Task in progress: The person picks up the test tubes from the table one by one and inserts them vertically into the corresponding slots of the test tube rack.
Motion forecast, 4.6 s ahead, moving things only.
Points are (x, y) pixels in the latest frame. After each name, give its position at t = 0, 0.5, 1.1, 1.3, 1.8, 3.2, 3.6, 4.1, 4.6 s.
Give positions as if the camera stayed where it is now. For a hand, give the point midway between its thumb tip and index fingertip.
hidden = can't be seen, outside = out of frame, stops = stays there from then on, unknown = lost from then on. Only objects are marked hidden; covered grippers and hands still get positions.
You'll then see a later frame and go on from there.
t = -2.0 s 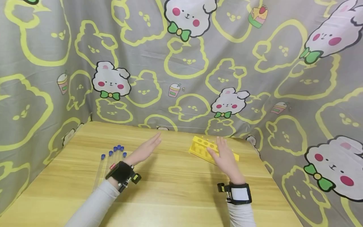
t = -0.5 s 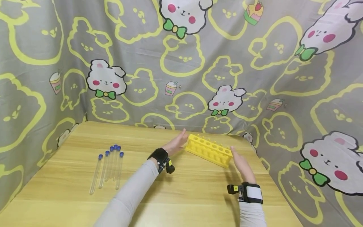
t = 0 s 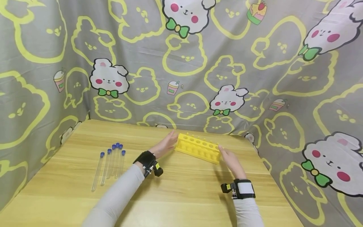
yellow test tube rack: (198, 148) (186, 150) (181, 150) stops
clear test tube with blue cap: (98, 172) (98, 172) (98, 172) (98, 172) hidden (100, 172) (98, 170) (97, 162) (112, 145)
left hand: (179, 133) (164, 139) (157, 143) (153, 142) (126, 136) (103, 166) (101, 163) (100, 153) (115, 135)
right hand: (225, 148) (212, 148) (208, 147) stops

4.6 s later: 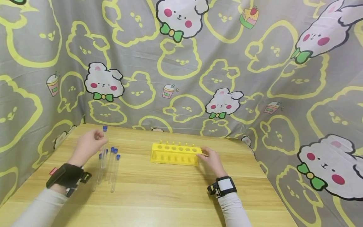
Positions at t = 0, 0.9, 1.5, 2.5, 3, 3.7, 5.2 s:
clear test tube with blue cap: (104, 148) (157, 134) (177, 133) (193, 145) (195, 148) stops
left hand: (108, 139) (160, 126) (183, 126) (199, 137) (200, 139) (200, 144) (179, 135)

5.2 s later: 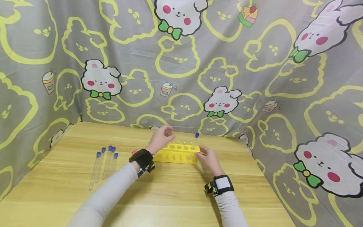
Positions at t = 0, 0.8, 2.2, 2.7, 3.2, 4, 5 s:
clear test tube with blue cap: (95, 171) (95, 171) (95, 171) (95, 171) (95, 166) (93, 155) (122, 134)
left hand: (177, 134) (125, 130) (99, 161) (99, 163) (99, 157) (96, 142) (125, 123)

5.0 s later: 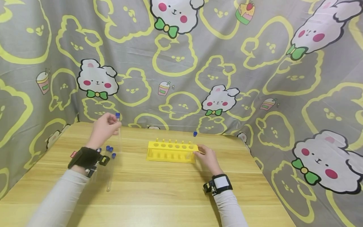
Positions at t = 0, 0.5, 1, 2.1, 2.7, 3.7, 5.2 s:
clear test tube with blue cap: (119, 134) (146, 130) (167, 128) (186, 140) (185, 146) stops
left hand: (121, 123) (150, 119) (171, 119) (191, 130) (190, 139) (190, 140) (126, 132)

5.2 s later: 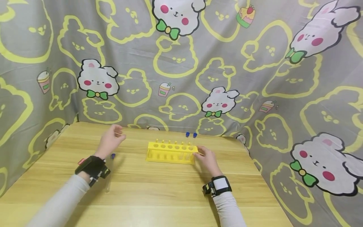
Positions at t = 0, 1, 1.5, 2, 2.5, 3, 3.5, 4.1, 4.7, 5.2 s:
clear test tube with blue cap: (97, 166) (97, 166) (97, 166) (101, 161) (115, 148) (136, 138) (161, 133) (176, 136) (178, 143) (178, 147)
left hand: (126, 132) (99, 157) (101, 157) (105, 147) (120, 135) (142, 126) (167, 122) (182, 125) (184, 133) (184, 138)

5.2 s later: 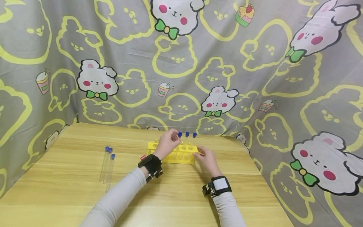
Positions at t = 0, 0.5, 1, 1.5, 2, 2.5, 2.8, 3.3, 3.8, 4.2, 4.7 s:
clear test tube with blue cap: (104, 164) (104, 164) (104, 164) (104, 164) (104, 164) (104, 164) (104, 164) (104, 164) (103, 165) (101, 162) (102, 156)
left hand: (183, 138) (183, 137) (182, 137) (160, 137) (122, 138) (107, 153) (106, 158) (106, 158) (106, 158) (106, 155) (104, 147)

